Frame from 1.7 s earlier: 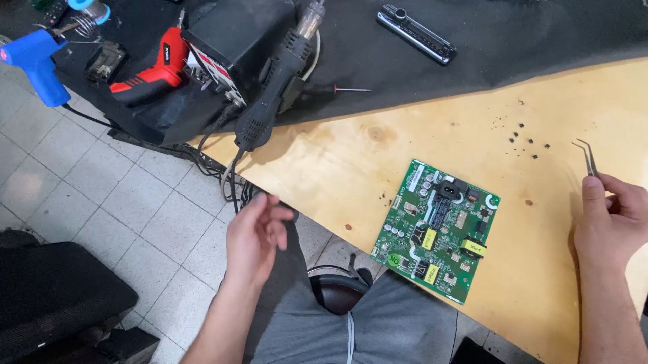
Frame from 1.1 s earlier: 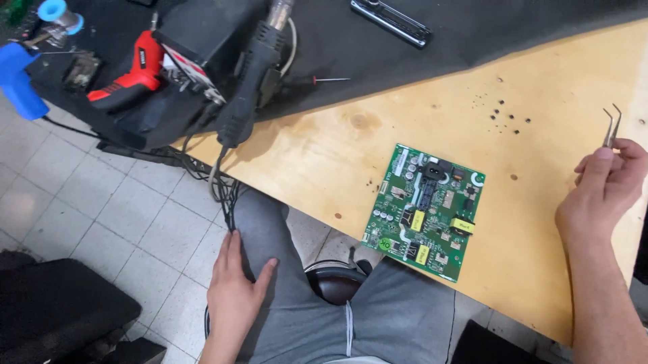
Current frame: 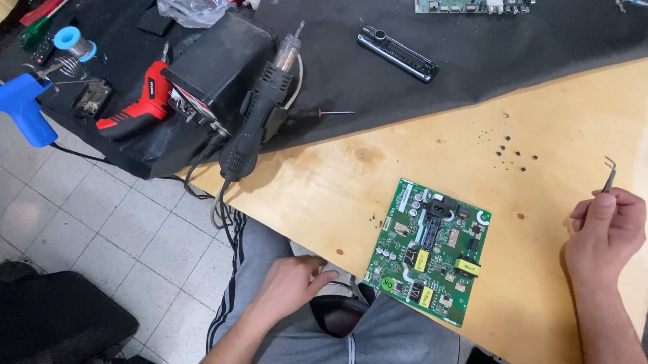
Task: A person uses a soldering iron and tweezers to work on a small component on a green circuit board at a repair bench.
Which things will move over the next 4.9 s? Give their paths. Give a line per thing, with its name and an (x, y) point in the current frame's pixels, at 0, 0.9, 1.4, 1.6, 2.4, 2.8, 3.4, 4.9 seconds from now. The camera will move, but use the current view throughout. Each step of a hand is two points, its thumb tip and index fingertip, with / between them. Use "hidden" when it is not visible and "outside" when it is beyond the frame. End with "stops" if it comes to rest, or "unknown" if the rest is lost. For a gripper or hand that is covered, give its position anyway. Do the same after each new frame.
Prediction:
left hand: (335, 274)/(316, 277) (299, 249)/(290, 237) (302, 246)/(294, 232) (304, 250)/(296, 234) (304, 252)/(298, 234) (302, 258)/(297, 237) (319, 265)/(312, 236) unknown
right hand: (609, 194)/(601, 198) (606, 189)/(586, 200) (615, 189)/(581, 209) (594, 189)/(575, 225) (593, 196)/(576, 207) (590, 197)/(574, 209) (589, 198)/(572, 209) (588, 194)/(570, 205)

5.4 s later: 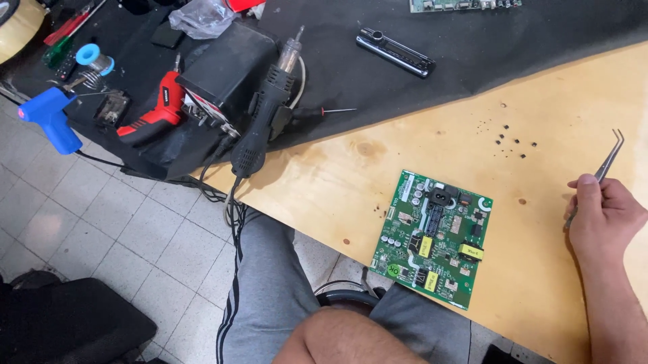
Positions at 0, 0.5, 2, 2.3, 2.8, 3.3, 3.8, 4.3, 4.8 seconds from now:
blue pistol-grip soldering iron: (49, 111) (49, 111) (52, 114) (73, 149) (161, 191) (320, 266) (354, 214) stops
curved metal tweezers: (604, 168) (604, 167) (617, 171) (639, 168) (585, 156) (564, 156) (532, 127) (534, 149) (528, 158)
right hand: (589, 175)/(571, 188) (586, 177)/(569, 191) (614, 179)/(588, 173) (622, 184)/(604, 176) (582, 174)/(577, 162) (572, 173)/(568, 162) (547, 138)/(543, 130) (553, 155)/(548, 150) (543, 160)/(540, 155)

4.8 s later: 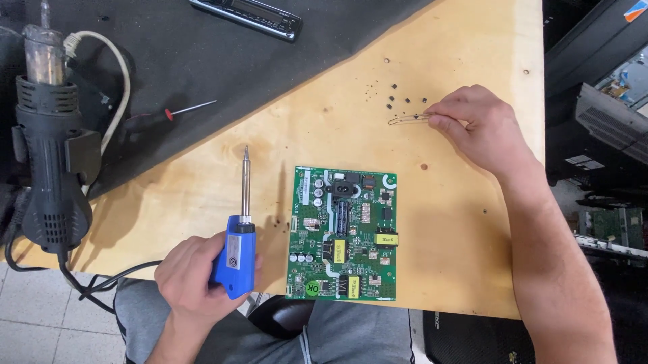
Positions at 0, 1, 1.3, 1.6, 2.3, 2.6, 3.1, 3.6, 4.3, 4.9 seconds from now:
blue pistol-grip soldering iron: (238, 256) (236, 255) (235, 256) (235, 256) (237, 284) (255, 298) (255, 307) (266, 290) stops
curved metal tweezers: (417, 117) (416, 117) (415, 118) (414, 118) (350, 209) (348, 216) stops
left hand: (262, 253)/(229, 236) (259, 254)/(227, 237) (259, 255)/(226, 236) (259, 255)/(226, 237) (275, 331)/(227, 267) (274, 333)/(250, 281) (269, 335)/(253, 294) (277, 306)/(262, 279) stops
right hand: (431, 117)/(428, 111) (432, 116)/(429, 112) (432, 117)/(429, 113) (430, 117)/(428, 115) (363, 212)/(363, 210) (361, 219)/(362, 219) stops

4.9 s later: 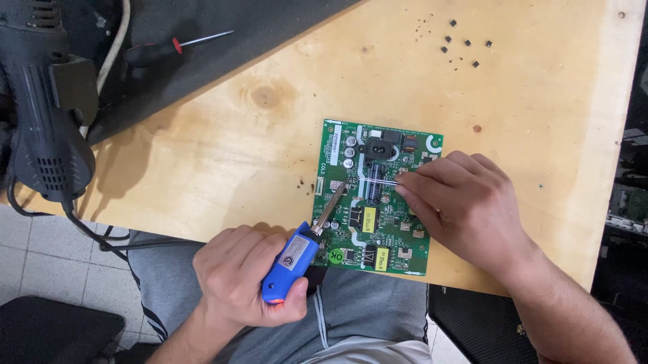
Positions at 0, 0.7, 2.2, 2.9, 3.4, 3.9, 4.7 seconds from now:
blue pistol-grip soldering iron: (294, 259) (293, 258) (293, 258) (291, 262) (301, 263) (319, 274) (320, 272)
left hand: (306, 279)/(289, 245) (305, 278)/(289, 245) (306, 278)/(288, 247) (303, 282)/(288, 248) (313, 286)/(293, 248) (337, 292)/(304, 260) (338, 288)/(305, 256)

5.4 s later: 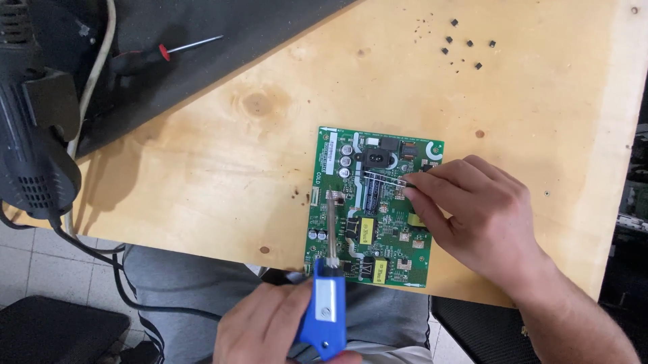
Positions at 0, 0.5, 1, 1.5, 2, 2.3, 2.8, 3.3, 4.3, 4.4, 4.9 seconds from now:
blue pistol-grip soldering iron: (325, 301) (341, 294) (341, 292) (339, 297) stops
curved metal tweezers: (392, 180) (390, 181) (389, 180) (389, 181) (388, 181) (388, 181) (388, 181) (387, 181) (382, 193) stops
left hand: (364, 355)/(313, 288) (375, 337)/(327, 285) (375, 336)/(326, 283) (372, 341)/(324, 287) (370, 336)/(321, 283) stops
right hand: (408, 185)/(409, 182) (409, 185)/(409, 182) (410, 184)/(408, 182) (409, 184)/(408, 182) (409, 184)/(408, 182) (408, 186)/(407, 183) (407, 186)/(407, 182) (407, 186)/(407, 182) (400, 196)/(397, 194) stops

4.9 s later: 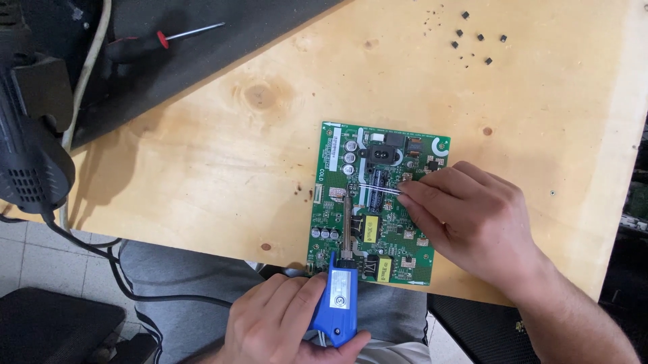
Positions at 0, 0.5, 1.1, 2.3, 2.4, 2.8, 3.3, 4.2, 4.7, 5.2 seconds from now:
blue pistol-grip soldering iron: (339, 292) (337, 292) (329, 292) (302, 287) (302, 287) (310, 289) stops
left hand: (371, 339)/(322, 282) (370, 340)/(319, 281) (361, 338)/(317, 278) (324, 324)/(310, 270) (323, 324)/(308, 270) (333, 335)/(307, 274) (340, 333)/(311, 273) (339, 334)/(310, 274) (335, 332)/(307, 273) (335, 329)/(310, 272)

